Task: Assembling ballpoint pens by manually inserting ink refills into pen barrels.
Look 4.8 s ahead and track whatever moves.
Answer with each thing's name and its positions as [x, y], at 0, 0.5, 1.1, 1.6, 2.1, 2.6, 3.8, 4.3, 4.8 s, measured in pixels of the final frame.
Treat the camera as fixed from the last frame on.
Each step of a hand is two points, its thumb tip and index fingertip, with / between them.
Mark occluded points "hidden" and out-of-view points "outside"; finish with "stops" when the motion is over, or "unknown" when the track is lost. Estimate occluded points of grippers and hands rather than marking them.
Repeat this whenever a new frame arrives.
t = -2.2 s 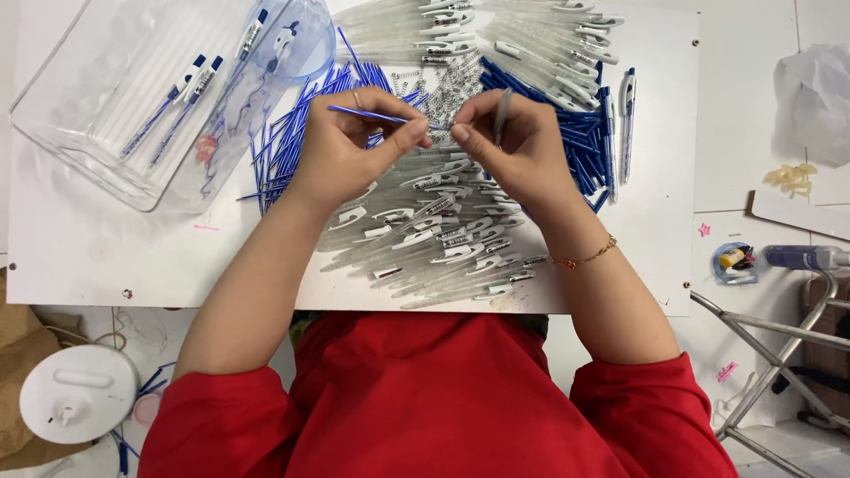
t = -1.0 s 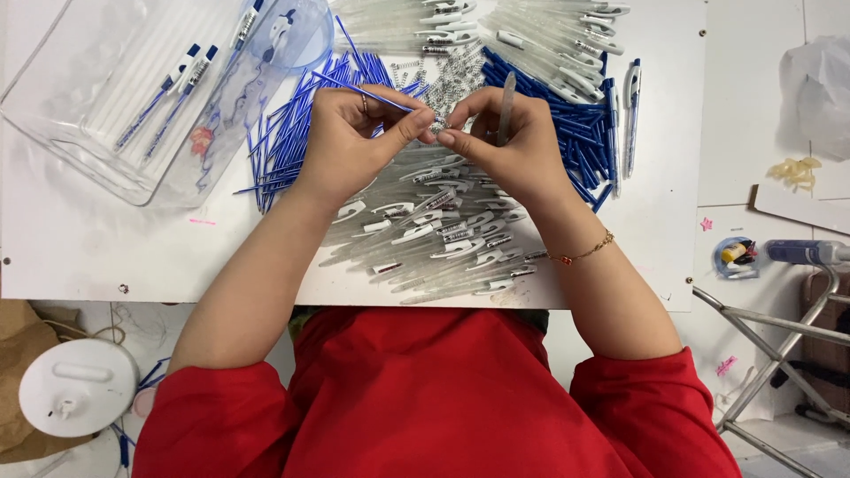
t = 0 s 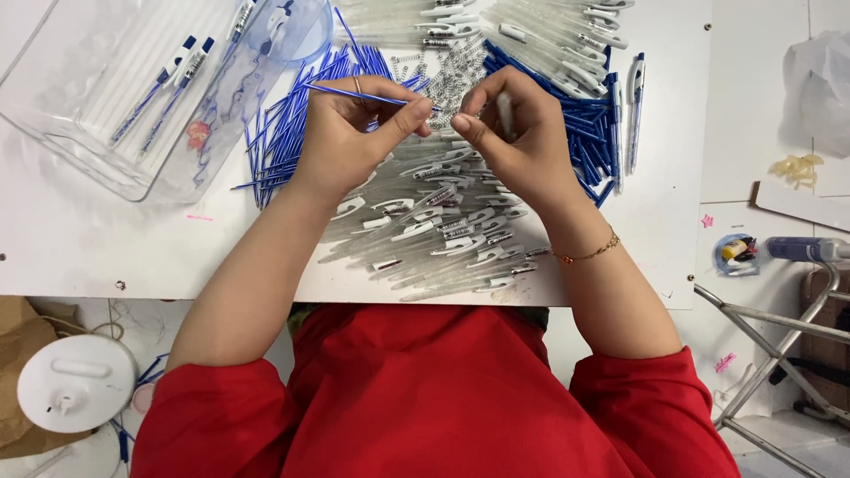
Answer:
thin blue ink refill: [376, 98] [379, 99] [390, 100] [386, 96] [380, 92] [390, 112] [450, 129] [453, 135] [454, 137]
clear pen barrel with white clip: [505, 114] [502, 118] [474, 155] [560, 79] [552, 80] [532, 98] [558, 78] [550, 87] [544, 92]
small metal spring: [450, 114] [450, 108] [459, 106] [466, 104] [452, 105] [447, 116] hidden hidden hidden
left hand: [427, 114]/[421, 110] [432, 118]/[429, 108] [413, 96]/[419, 82] [434, 115]/[437, 105] [427, 109]/[430, 93] [443, 128]/[445, 104] [434, 161]/[410, 179] [439, 165]/[417, 185] [439, 168]/[422, 186]
right hand: [453, 123]/[471, 113] [459, 113]/[461, 104] [447, 174]/[447, 157] [485, 107]/[493, 94] [476, 109]/[482, 98] [458, 119]/[467, 109] [523, 83]/[523, 77] [519, 92]/[512, 82] [512, 96]/[506, 86]

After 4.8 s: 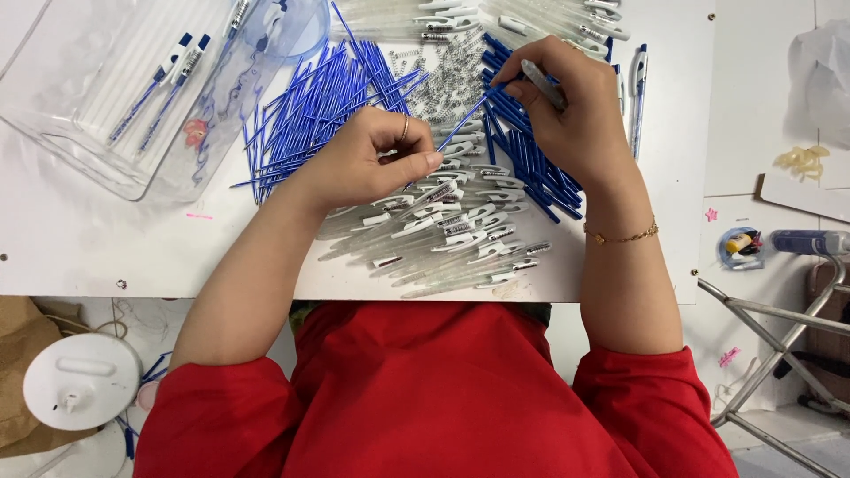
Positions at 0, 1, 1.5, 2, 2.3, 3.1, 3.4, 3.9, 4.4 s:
thin blue ink refill: [453, 133] [551, 108] [576, 83] [687, 10] [513, 59] [462, 74] [461, 75] [457, 77] [417, 104]
clear pen barrel with white clip: [545, 86] [547, 88] [548, 106] [438, 87] [277, 34] [367, 92] [367, 96] [366, 104] [368, 114]
dark blue plunger tube: [511, 82] [498, 112] [518, 101] [630, 32] [534, 69] [525, 63] [526, 61] [523, 61] [462, 98]
small metal spring: hidden [581, 107] [608, 73] outside [608, 27] [416, 79] [411, 82] hidden hidden
left hand: [438, 164]/[421, 182] [465, 172]/[467, 161] [477, 183]/[471, 179] [362, 86]/[354, 73] [284, 41]/[303, 37] [398, 100]/[408, 63] [390, 95]/[405, 66] [390, 100]/[406, 73] [404, 108]/[422, 85]
right hand: [512, 91]/[506, 80] [485, 124]/[489, 106] [503, 118]/[507, 98] [613, 52]/[625, 30] [537, 80]/[548, 62] [516, 74]/[526, 61] [524, 71]/[523, 58] [526, 67]/[518, 59] [485, 104]/[475, 109]

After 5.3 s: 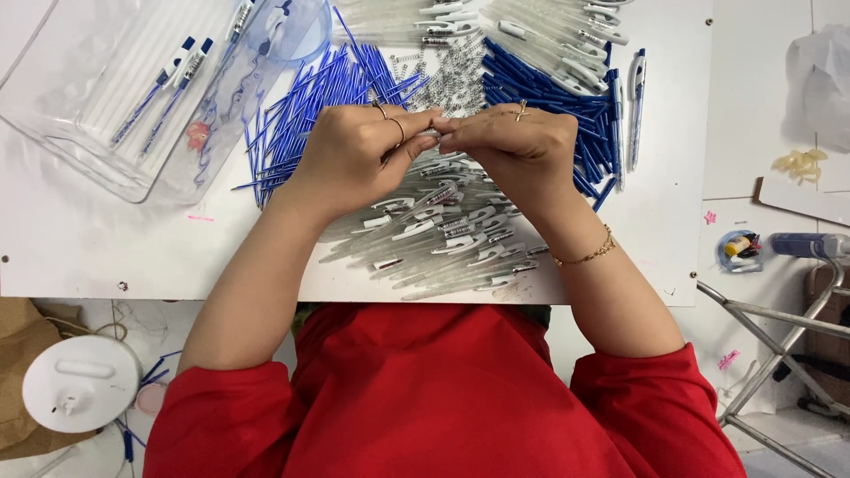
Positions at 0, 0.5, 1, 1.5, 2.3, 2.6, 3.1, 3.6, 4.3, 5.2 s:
clear pen barrel with white clip: [382, 138] [387, 135] [391, 141] [343, 100] [142, 90] hidden hidden hidden hidden hidden
dark blue plunger tube: [438, 133] [453, 133] [449, 143] [416, 96] hidden hidden hidden hidden hidden hidden
thin blue ink refill: hidden hidden hidden hidden hidden hidden hidden hidden [347, 72] [324, 59]
left hand: [429, 137]/[440, 121] [430, 140]/[444, 118] [434, 145]/[449, 131] [407, 99]/[409, 90] [187, 12]/[193, 41] outside/[164, 2] [365, 129]/[343, 129] [376, 109]/[373, 102] [336, 59]/[319, 54] [307, 44]/[290, 39]
right hand: [455, 130]/[444, 144] [460, 133]/[464, 116] [457, 140]/[462, 132] [477, 104]/[484, 106] [477, 118]/[461, 105] [468, 115]/[463, 108] [469, 107]/[469, 104] [476, 102]/[476, 97] [449, 138]/[444, 126] [442, 146]/[437, 137]

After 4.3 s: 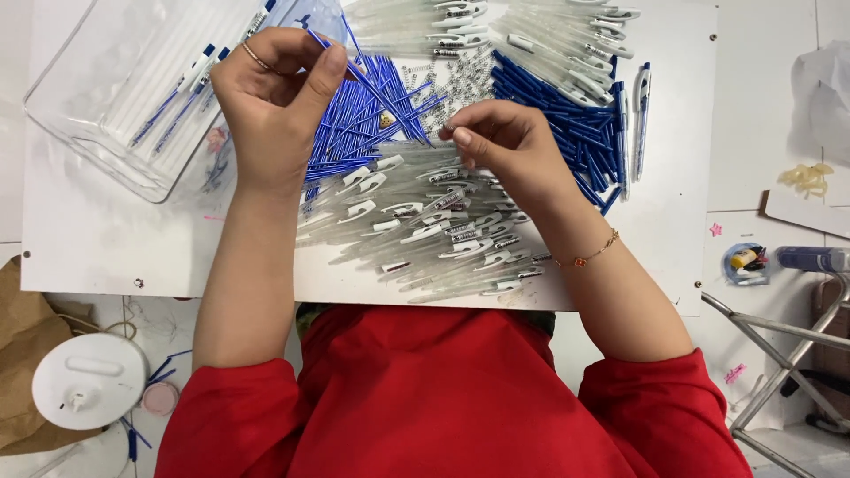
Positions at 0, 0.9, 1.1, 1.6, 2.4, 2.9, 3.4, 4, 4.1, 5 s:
thin blue ink refill: [356, 73] [334, 60] [337, 62] [374, 92] [468, 36] [542, 16] [572, 3] outside outside [500, 8]
small metal spring: [444, 131] [437, 140] [434, 141] [433, 133] [491, 76] [551, 43] hidden hidden hidden hidden
left hand: [346, 60]/[329, 55] [318, 45]/[302, 41] [320, 49]/[306, 44] [359, 78]/[345, 79] [361, 59]/[349, 74] [395, 107]/[380, 110] [482, 72]/[481, 69] [512, 73]/[518, 77] [514, 83]/[516, 87] [391, 13]/outside
right hand: [455, 139]/[450, 127] [448, 146]/[443, 138] [447, 148]/[442, 139] [447, 141]/[438, 135] [503, 90]/[490, 84] [556, 57]/[553, 47] [611, 15]/[605, 3] [619, 16]/[611, 12] [618, 14]/[609, 12] [542, 49]/[540, 46]

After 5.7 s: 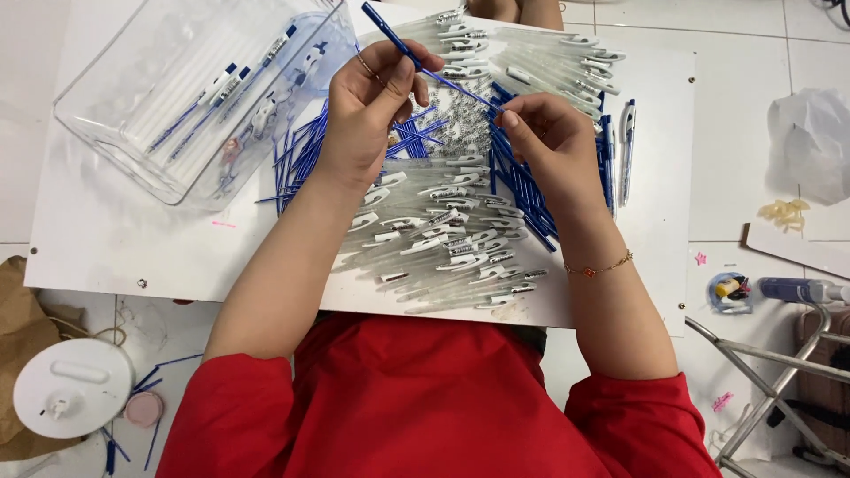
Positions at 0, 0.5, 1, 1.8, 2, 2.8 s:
small metal spring: [498, 109] [498, 108] [492, 113] [490, 118] [487, 118] [460, 119]
dark blue plunger tube: [392, 36] [393, 36] [387, 34] [408, 50] [416, 59] [423, 39]
left hand: [413, 67]/[422, 59] [415, 67]/[425, 58] [407, 62]/[416, 49] [432, 77]/[439, 69] [449, 89]/[456, 82] [454, 100]/[455, 97]
right hand: [503, 119]/[502, 116] [502, 117]/[502, 113] [497, 120]/[496, 117] [492, 123]/[492, 119] [489, 126]/[486, 122] [535, 98]/[538, 88]

